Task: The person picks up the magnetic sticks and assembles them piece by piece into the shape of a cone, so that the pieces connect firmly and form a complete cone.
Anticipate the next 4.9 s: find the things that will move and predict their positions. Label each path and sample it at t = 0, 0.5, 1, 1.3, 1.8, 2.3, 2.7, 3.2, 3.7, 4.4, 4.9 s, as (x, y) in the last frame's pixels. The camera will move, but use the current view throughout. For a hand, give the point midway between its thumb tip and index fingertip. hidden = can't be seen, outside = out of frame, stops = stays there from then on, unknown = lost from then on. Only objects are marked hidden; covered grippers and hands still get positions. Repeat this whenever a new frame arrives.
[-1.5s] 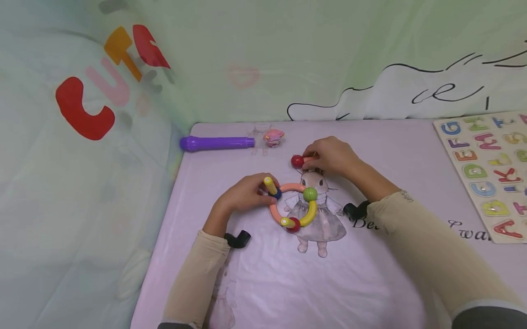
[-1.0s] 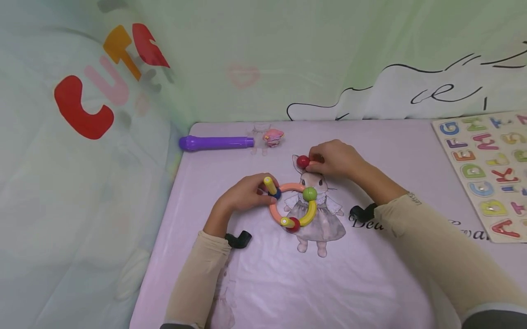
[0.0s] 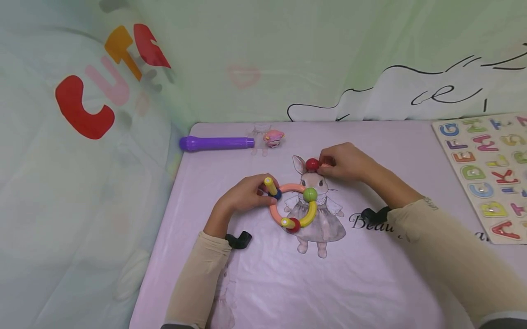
red magnetic ball: (313, 165) (322, 168) (326, 169) stops
salmon pink magnetic stick: (327, 167) (337, 171) (349, 185) (345, 187) (328, 177) (318, 179) (314, 181) (314, 181) (314, 181) (316, 184) (320, 189)
left hand: (289, 195) (291, 194) (292, 188) (294, 184) (295, 183) (295, 183) (295, 183) (295, 183) (295, 184) (288, 210) (296, 211)
right hand: (332, 169) (342, 174) (345, 178) (341, 176) (333, 172) (324, 176) (320, 181) (320, 181) (320, 182) (325, 194) (329, 199)

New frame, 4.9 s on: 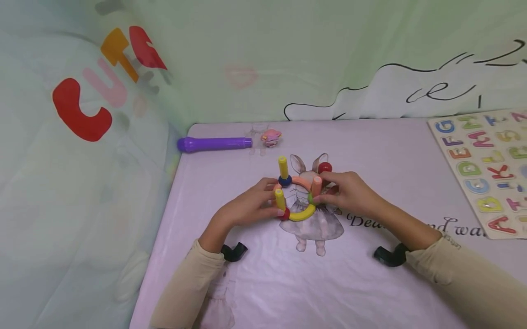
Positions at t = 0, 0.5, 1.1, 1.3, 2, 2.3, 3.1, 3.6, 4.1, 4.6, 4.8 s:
left hand: (294, 210) (295, 202) stops
right hand: (326, 197) (322, 197) (320, 197) (320, 196) (323, 195) (331, 182) (335, 167) (335, 169) (335, 169) (333, 169) (330, 167)

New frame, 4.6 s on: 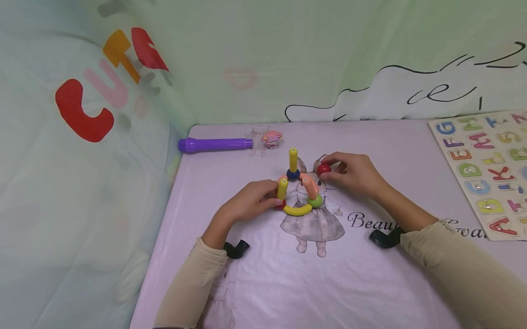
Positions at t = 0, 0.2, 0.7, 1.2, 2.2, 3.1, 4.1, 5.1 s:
red magnetic ball: (324, 169) (321, 166) (311, 165) (299, 170) (286, 176) (296, 181) (292, 174) (304, 177)
left hand: (293, 200) (293, 201) (293, 201) (294, 200) (295, 197) (296, 199) (296, 197) (302, 213)
right hand: (334, 170) (331, 168) (321, 166) (309, 171) (300, 180) (319, 192) (317, 192) (324, 186)

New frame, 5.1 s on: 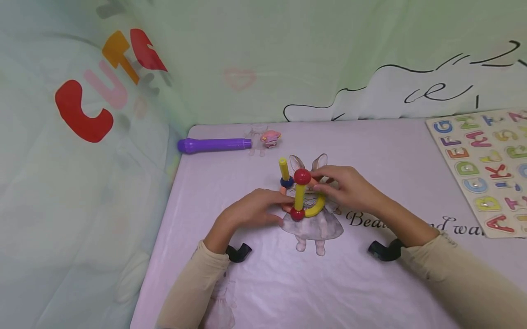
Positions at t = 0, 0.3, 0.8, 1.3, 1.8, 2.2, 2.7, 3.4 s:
magnetic ring base with yellow sticks: (302, 196) (308, 194) (308, 194) (312, 195) (313, 195) (313, 195) (312, 195) (318, 189)
red magnetic ball: (302, 176) (309, 173) (309, 173) (314, 174) (317, 174) (315, 175) (314, 175) (320, 168)
left hand: (301, 212) (302, 208) (302, 180) (312, 187) (314, 187) (313, 189) (309, 194) (316, 193)
right hand: (322, 185) (326, 177) (327, 179) (330, 176) (331, 176) (334, 173) (331, 194) (337, 185)

